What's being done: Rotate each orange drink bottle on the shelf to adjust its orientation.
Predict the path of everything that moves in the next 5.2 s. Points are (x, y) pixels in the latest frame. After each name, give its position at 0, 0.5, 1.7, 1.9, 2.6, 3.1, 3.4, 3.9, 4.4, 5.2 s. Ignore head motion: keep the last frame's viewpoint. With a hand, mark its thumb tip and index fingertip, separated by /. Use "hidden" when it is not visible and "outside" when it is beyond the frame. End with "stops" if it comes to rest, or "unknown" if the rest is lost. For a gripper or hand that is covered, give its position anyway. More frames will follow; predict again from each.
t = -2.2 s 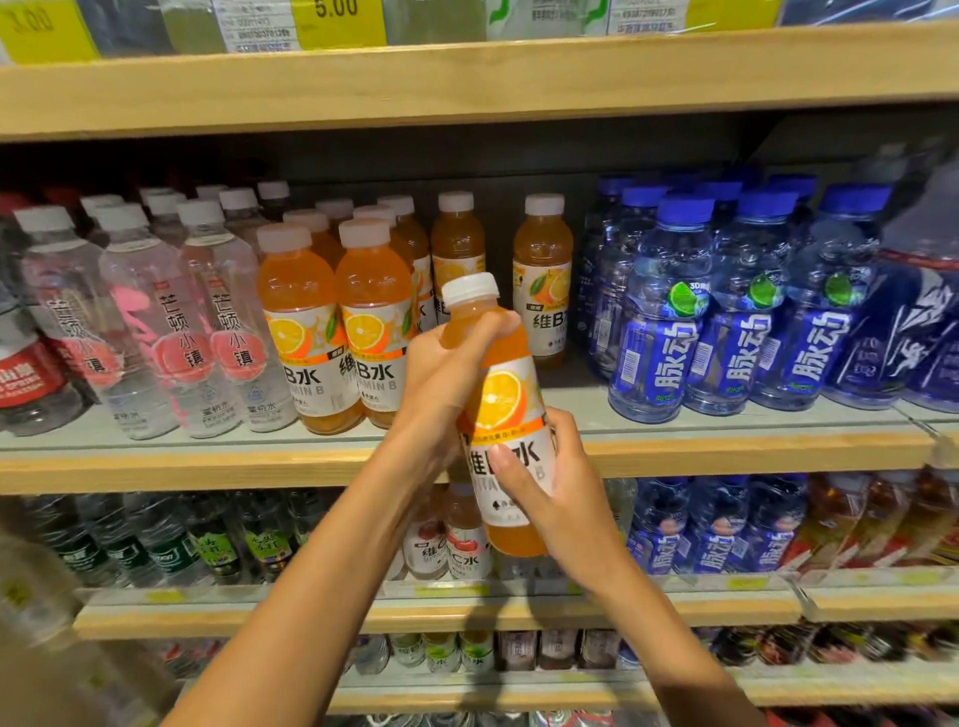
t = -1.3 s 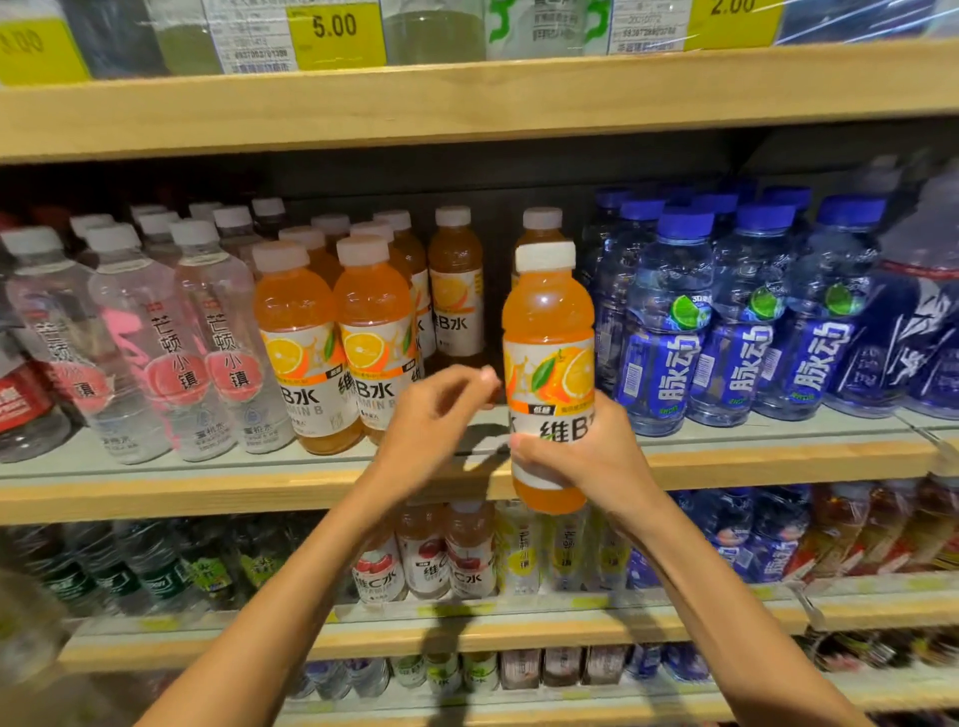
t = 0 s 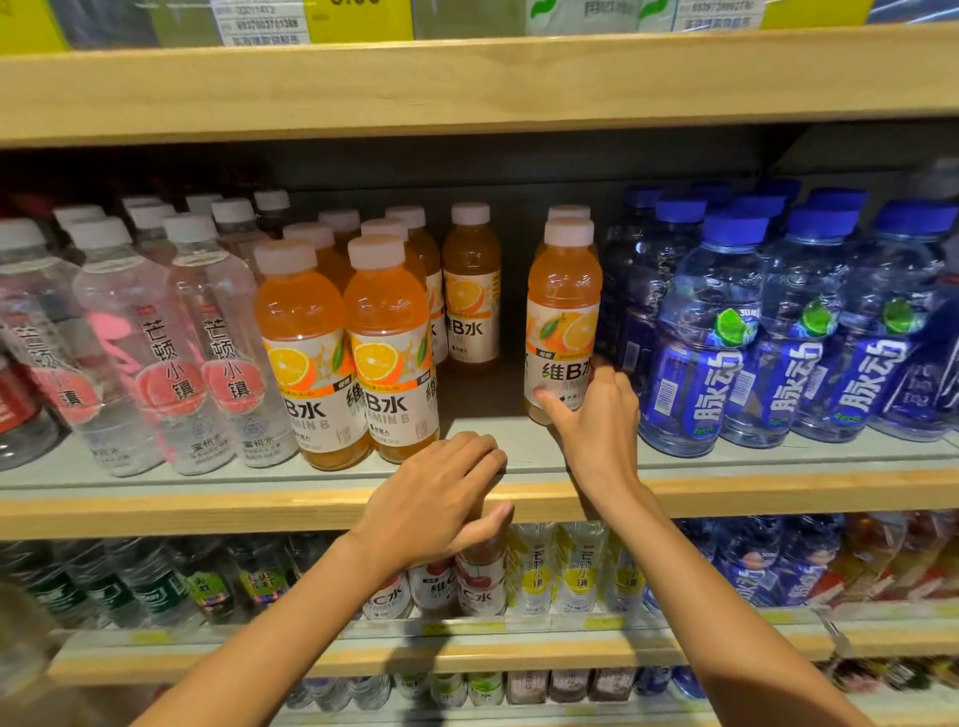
orange vitamin B drink bottle: (562, 322) (576, 300) stops
orange vitamin B drink bottle: (472, 285) (472, 285) (474, 285) (468, 293) (524, 400) (547, 426) (556, 447) (571, 408) (557, 449) (566, 409)
left hand: (514, 498)/(494, 464) (512, 498)/(494, 462) (503, 485)/(472, 461) (503, 488)/(470, 464) (502, 310)/(514, 308) (562, 322)/(555, 314) (515, 304)/(581, 309) (586, 308)/(550, 305) (569, 334)/(573, 332) (548, 311)/(550, 324)
right hand: (540, 388)/(582, 376) (567, 379)/(589, 359) (443, 343)/(467, 324) (435, 344)/(476, 317) (486, 479)/(511, 419) (559, 476)/(489, 443) (554, 512)/(461, 496) (508, 490)/(558, 448) (602, 479)/(502, 481) (508, 485)/(541, 440)

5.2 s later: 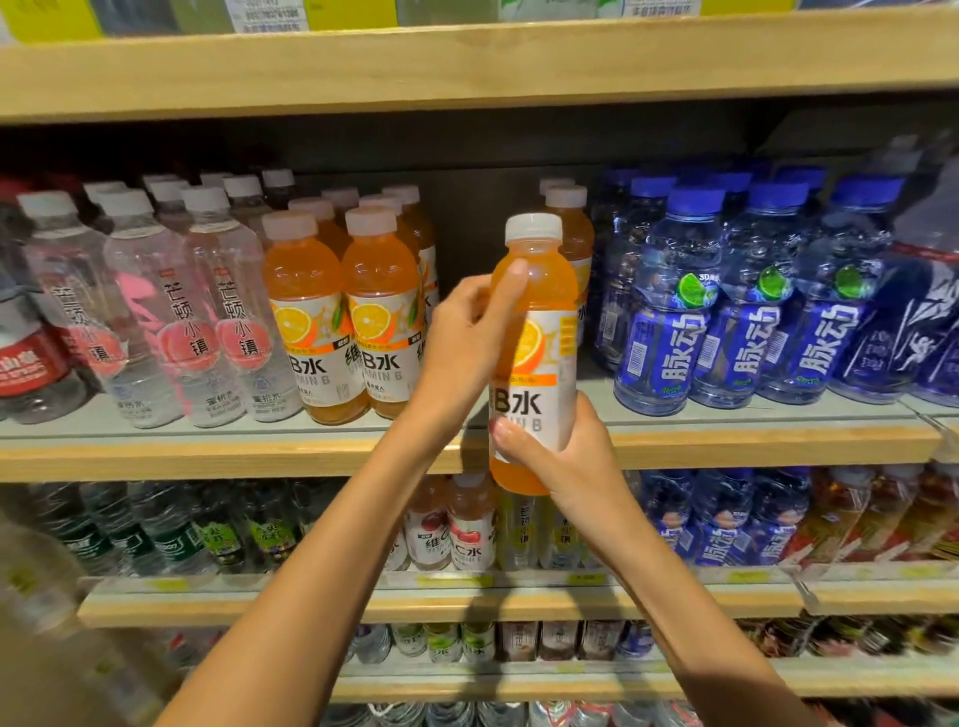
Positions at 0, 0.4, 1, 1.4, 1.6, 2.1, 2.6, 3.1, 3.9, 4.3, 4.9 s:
orange vitamin B drink bottle: (532, 354) (513, 363) (509, 394) (581, 327) (582, 327) (577, 311) stops
orange vitamin B drink bottle: (384, 312) (384, 312) (384, 312) (384, 312) (384, 312) (384, 312) (384, 312) (378, 311) (478, 341) (393, 447) (243, 379)
left hand: (521, 270)/(526, 286) (548, 284)/(526, 282) (502, 294)/(560, 306) (523, 387)/(517, 375) (523, 436)/(506, 417) (523, 438)/(504, 421) (479, 443)/(478, 427) (393, 470)/(405, 427) (391, 446)/(387, 426) (372, 296)/(406, 309) (286, 297)/(363, 276)
right hand: (485, 426)/(517, 392) (488, 427)/(518, 390) (481, 463)/(478, 429) (527, 389)/(567, 345) (531, 381)/(581, 341) (538, 382)/(595, 348) (571, 398)/(592, 370) (362, 356)/(419, 325) (445, 379)/(490, 335) (379, 490)/(415, 423) (324, 408)/(278, 423)

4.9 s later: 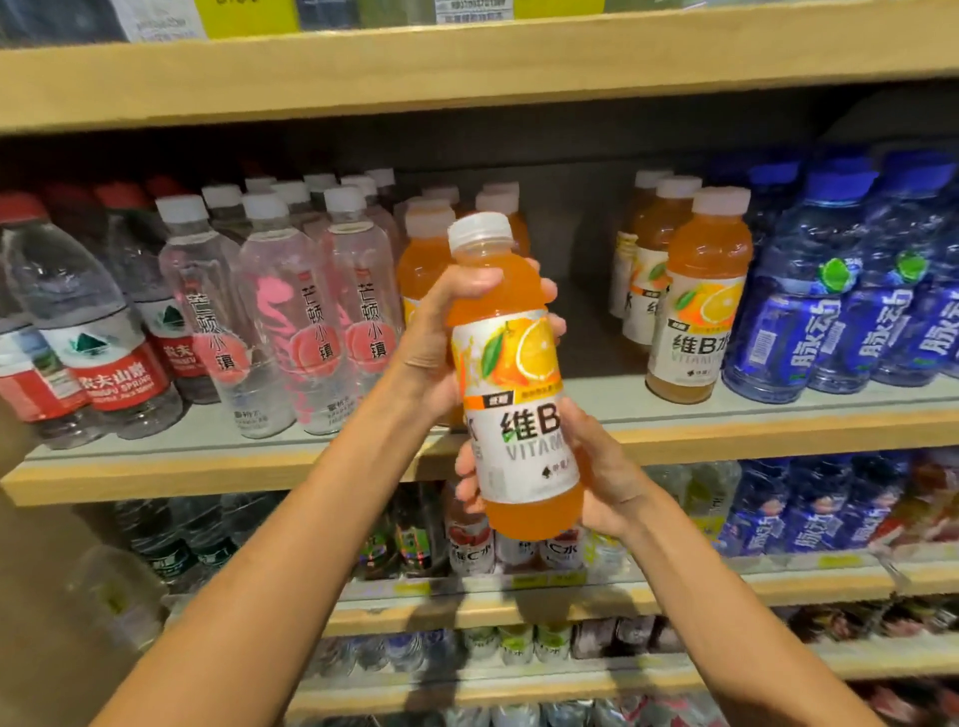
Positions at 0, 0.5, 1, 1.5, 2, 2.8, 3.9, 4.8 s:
orange vitamin B drink bottle: (508, 376) (550, 339) (548, 320) (573, 325) (581, 309) (558, 331) (595, 305) (596, 273)
left hand: (520, 292)/(548, 271) (535, 257)/(522, 265) (583, 237)/(555, 240) (560, 230)/(611, 226) (541, 229)/(545, 255) (564, 243)/(577, 250) (545, 444)/(534, 423) (541, 448)/(530, 423)
right hand: (533, 406)/(450, 424) (522, 403)/(511, 381) (512, 394)/(549, 339) (543, 413)/(500, 382) (526, 378)/(551, 343) (538, 409)/(518, 371) (547, 358)/(600, 321) (590, 344)/(613, 336)

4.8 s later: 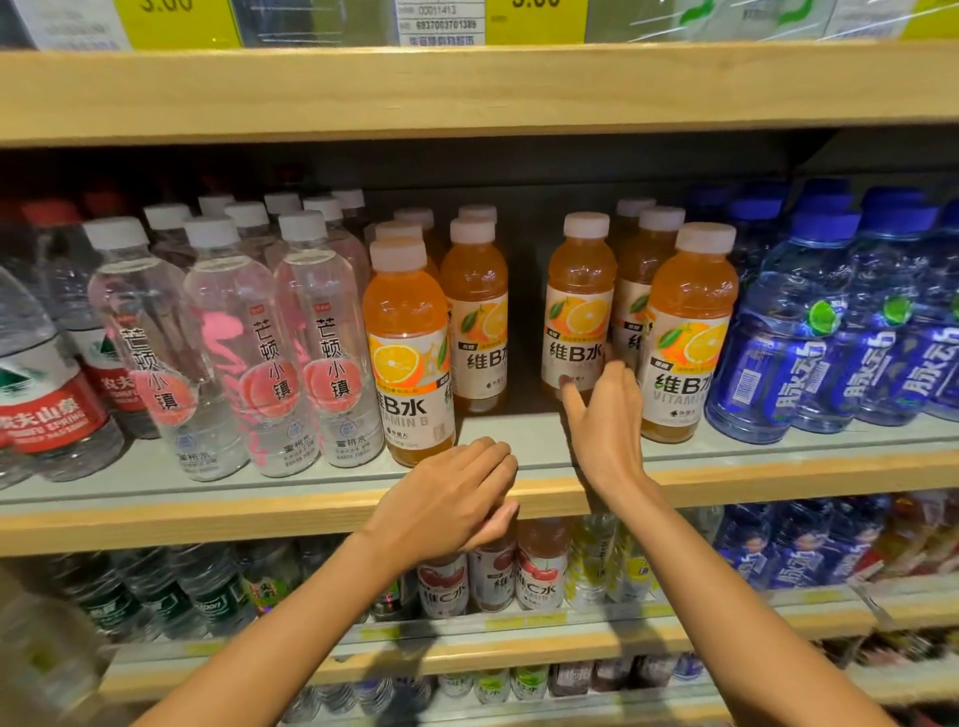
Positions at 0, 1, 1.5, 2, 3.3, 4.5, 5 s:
orange vitamin B drink bottle: (577, 309) (623, 301) stops
orange vitamin B drink bottle: (475, 315) (510, 308) (542, 381) (537, 405) (519, 374) (555, 366) (561, 388)
left hand: (517, 493)/(506, 464) (511, 495)/(496, 467) (501, 286)/(535, 296) (583, 325)/(578, 305) (550, 294)/(532, 301) (592, 279)/(552, 282) (608, 307)/(602, 295)
right hand: (570, 378)/(594, 370) (475, 366)/(493, 372) (501, 451)/(526, 389) (569, 442)/(490, 425) (523, 447)/(529, 399) (519, 444)/(574, 396) (576, 473)/(526, 438)

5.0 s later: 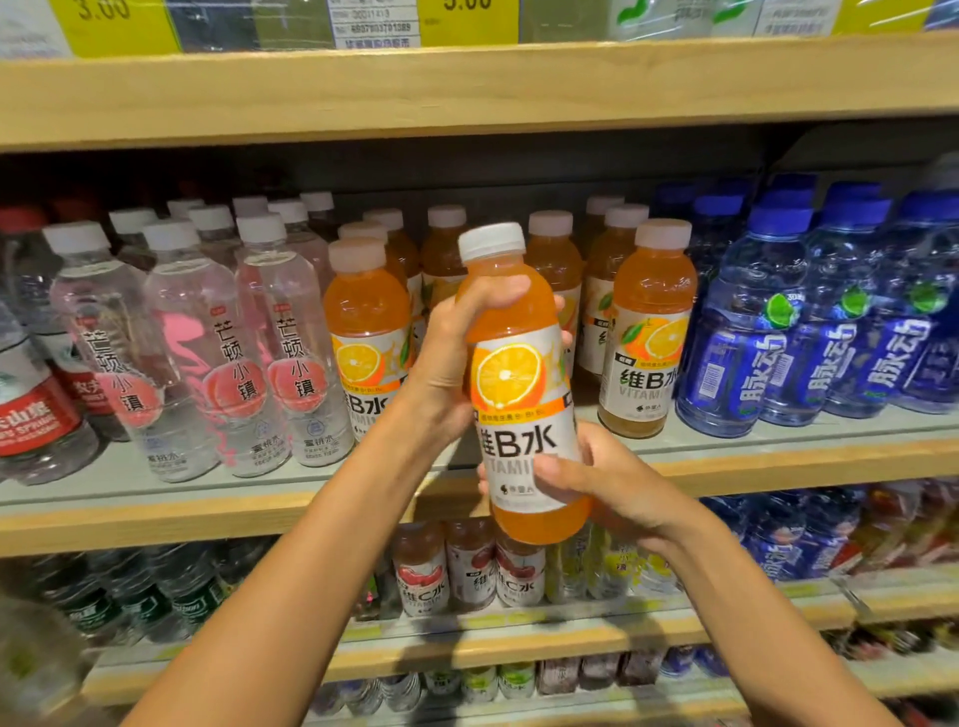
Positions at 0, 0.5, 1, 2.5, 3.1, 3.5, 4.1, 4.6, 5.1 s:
orange vitamin B drink bottle: hidden (544, 389) (565, 351) (534, 304) (559, 295) stops
orange vitamin B drink bottle: (444, 262) (444, 262) (444, 262) (444, 262) (445, 278) (449, 293) (477, 431) (481, 463) (524, 428)
left hand: (550, 301)/(553, 290) (537, 285)/(574, 296) (514, 459)/(500, 440) (482, 490)/(471, 466) (478, 492)/(471, 457) (475, 485)/(466, 455) (453, 337)/(486, 343) (535, 346)/(540, 338) (511, 315)/(512, 326)
right hand: (520, 465)/(485, 433) (497, 476)/(496, 431) (514, 420)/(565, 369) (538, 377)/(555, 355) (423, 341)/(454, 311) (424, 349)/(478, 313) (468, 489)/(489, 404) (508, 470)/(456, 456) (505, 487)/(487, 466)

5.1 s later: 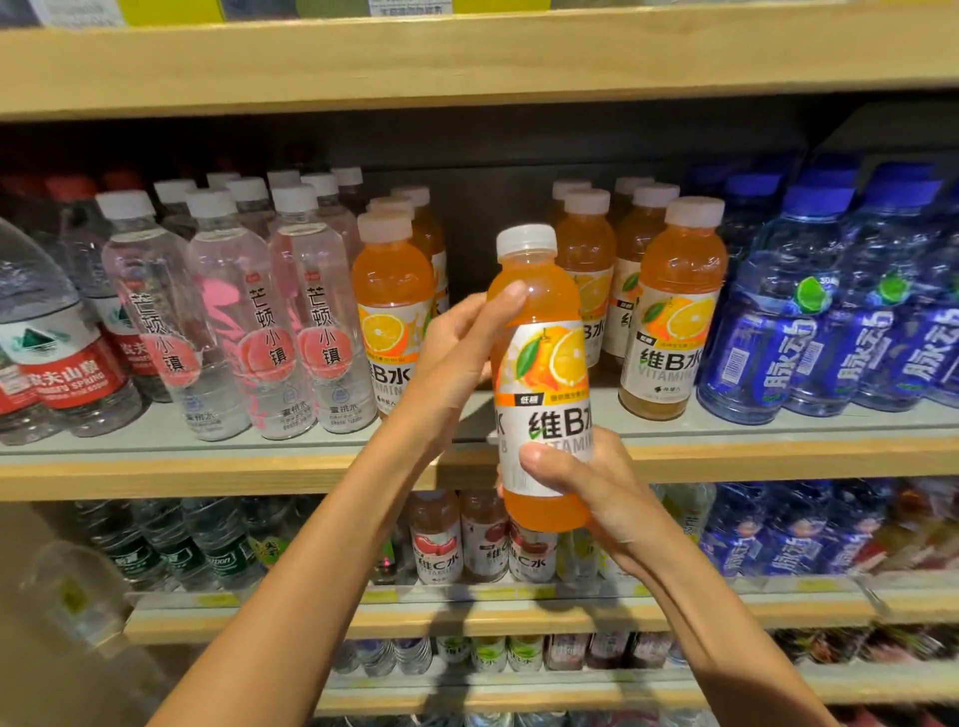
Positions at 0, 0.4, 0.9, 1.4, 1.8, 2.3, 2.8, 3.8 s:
orange vitamin B drink bottle: (538, 378) (531, 362) (552, 374) (560, 369) (550, 346) (536, 365) (563, 368) (600, 326)
left hand: (533, 289)/(533, 301) (577, 286)/(514, 275) (557, 268)/(590, 264) (563, 275)/(566, 281) (592, 270)/(533, 258) (549, 275)/(564, 270) (542, 291)/(568, 294) (523, 467)/(519, 430)
right hand: (519, 455)/(503, 437) (508, 448)/(555, 414) (595, 419)/(484, 438) (542, 439)/(507, 423) (516, 430)/(561, 390) (555, 444)/(508, 412) (513, 451)/(542, 394) (562, 406)/(624, 359)

